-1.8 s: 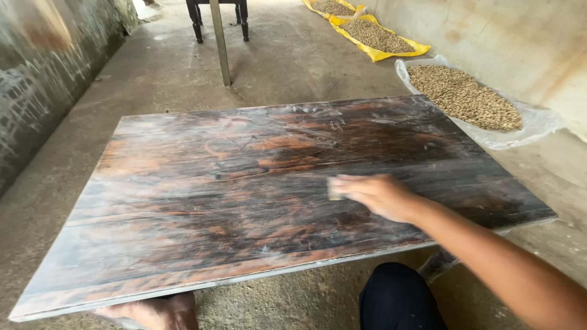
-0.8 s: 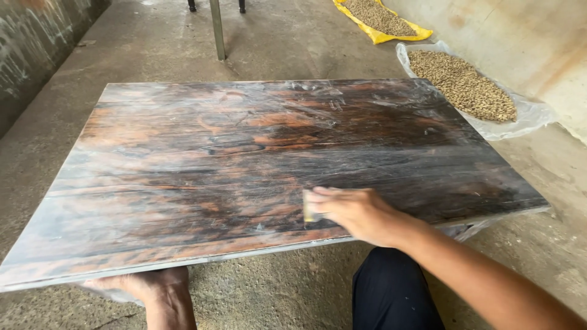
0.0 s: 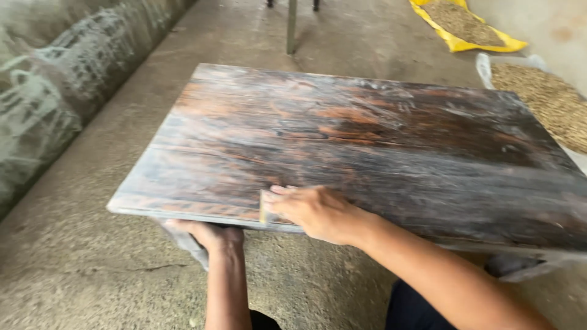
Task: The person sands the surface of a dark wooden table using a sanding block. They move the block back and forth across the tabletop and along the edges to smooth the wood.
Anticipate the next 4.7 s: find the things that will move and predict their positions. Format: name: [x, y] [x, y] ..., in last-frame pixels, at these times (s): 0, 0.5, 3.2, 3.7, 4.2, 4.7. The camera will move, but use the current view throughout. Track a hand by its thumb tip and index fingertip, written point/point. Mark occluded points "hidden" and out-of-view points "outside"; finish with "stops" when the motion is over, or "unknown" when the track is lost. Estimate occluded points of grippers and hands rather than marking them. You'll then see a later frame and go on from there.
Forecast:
yellow and gray sanding block: [270, 207] [297, 212] [482, 220] [323, 200] [288, 196] [212, 189]
right hand: [284, 208]/[272, 206] [313, 222]/[301, 216] [502, 236]/[490, 223] [342, 212]/[326, 200] [298, 206]/[284, 195] [229, 195]/[216, 188]

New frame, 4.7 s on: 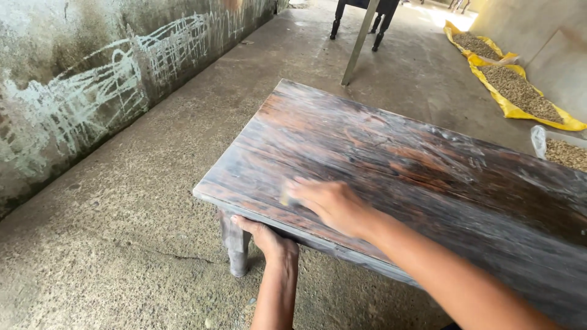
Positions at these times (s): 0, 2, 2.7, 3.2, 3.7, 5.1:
yellow and gray sanding block: [290, 192] [306, 225] [326, 183] [238, 143] [238, 152] [384, 261]
left hand: [234, 220]/[259, 199] [236, 219]/[261, 204] [235, 219]/[257, 199] [235, 219]/[257, 203] [235, 220]/[257, 200] [218, 219]/[237, 201]
right hand: [304, 203]/[293, 193] [319, 234]/[303, 225] [335, 194]/[324, 182] [250, 153]/[240, 144] [249, 161]/[240, 156] [385, 265]/[384, 265]

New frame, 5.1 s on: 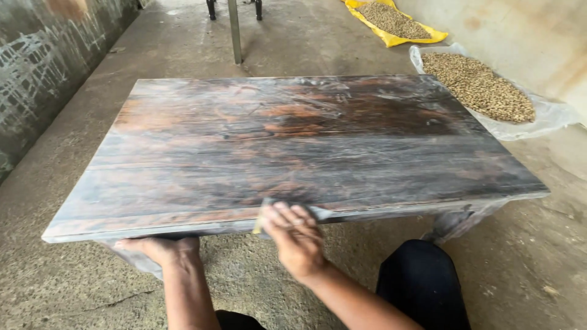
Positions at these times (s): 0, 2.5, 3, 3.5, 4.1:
yellow and gray sanding block: [275, 217] [408, 147] [430, 130] [303, 128] [276, 145]
right hand: [278, 221]/[275, 221] [411, 153]/[404, 151] [439, 137]/[428, 132] [316, 135]/[301, 125] [284, 154]/[267, 142]

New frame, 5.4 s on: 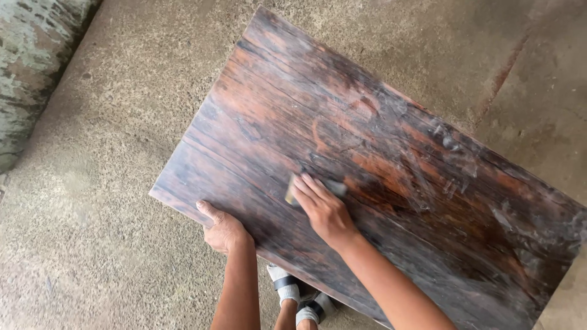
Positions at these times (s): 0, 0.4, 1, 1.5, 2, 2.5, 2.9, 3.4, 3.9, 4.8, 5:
yellow and gray sanding block: [308, 189] [312, 207] [291, 186] [298, 184] [250, 121] [241, 94] [225, 83] [232, 76] [247, 70] [275, 87] [252, 56]
left hand: [199, 201]/[219, 218] [198, 199]/[213, 221] [197, 210]/[215, 220] [197, 210]/[212, 218] [182, 201]/[150, 219] [183, 119]/[195, 144] [185, 117]/[188, 125] [197, 122]/[192, 142] [201, 120]/[192, 139] stops
right hand: [310, 199]/[298, 190] [310, 212]/[302, 204] [293, 195]/[279, 181] [292, 185]/[282, 173] [248, 127]/[236, 113] [241, 103]/[228, 88] [225, 94]/[212, 80] [229, 88]/[221, 72] [248, 82]/[238, 70] [271, 93]/[261, 81] [252, 65]/[241, 53]

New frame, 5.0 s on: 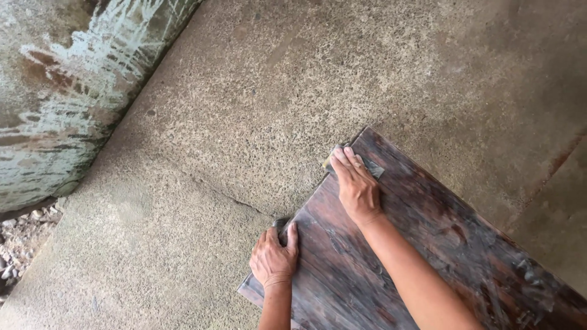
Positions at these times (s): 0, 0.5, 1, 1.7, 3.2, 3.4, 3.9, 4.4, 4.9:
yellow and gray sanding block: [348, 163] [361, 146] [378, 146] [383, 158] [433, 205] [427, 194] [432, 195] [430, 195] [460, 215]
right hand: [345, 170]/[337, 159] [359, 152]/[352, 143] [376, 151]/[371, 141] [375, 159]/[368, 150] [425, 203]/[421, 195] [424, 196]/[419, 187] [431, 196]/[425, 188] [430, 196]/[422, 187] [453, 219]/[449, 207]

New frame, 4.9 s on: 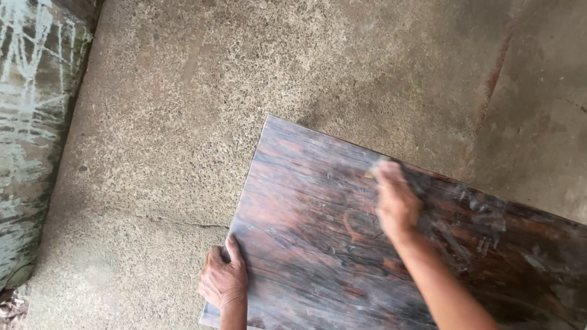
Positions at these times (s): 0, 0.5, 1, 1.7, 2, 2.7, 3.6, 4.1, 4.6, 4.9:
yellow and gray sanding block: [387, 173] [377, 197] [374, 223] [310, 201] [360, 230] [401, 197] [311, 187] [351, 169] [360, 164] [435, 189]
left hand: [231, 238]/[227, 259] [230, 237]/[226, 257] [229, 237]/[227, 260] [230, 237]/[227, 258] [229, 237]/[227, 260] [229, 239]/[226, 259] [221, 224]/[220, 227] [253, 132]/[254, 170] [250, 134]/[242, 161] [248, 136]/[239, 164]
right hand: [383, 179]/[374, 169] [368, 200]/[359, 193] [363, 224]/[353, 219] [313, 208]/[303, 200] [353, 234]/[342, 226] [390, 200]/[385, 187] [309, 193]/[305, 177] [368, 177]/[363, 171] [364, 173]/[372, 156] [421, 182]/[420, 172]

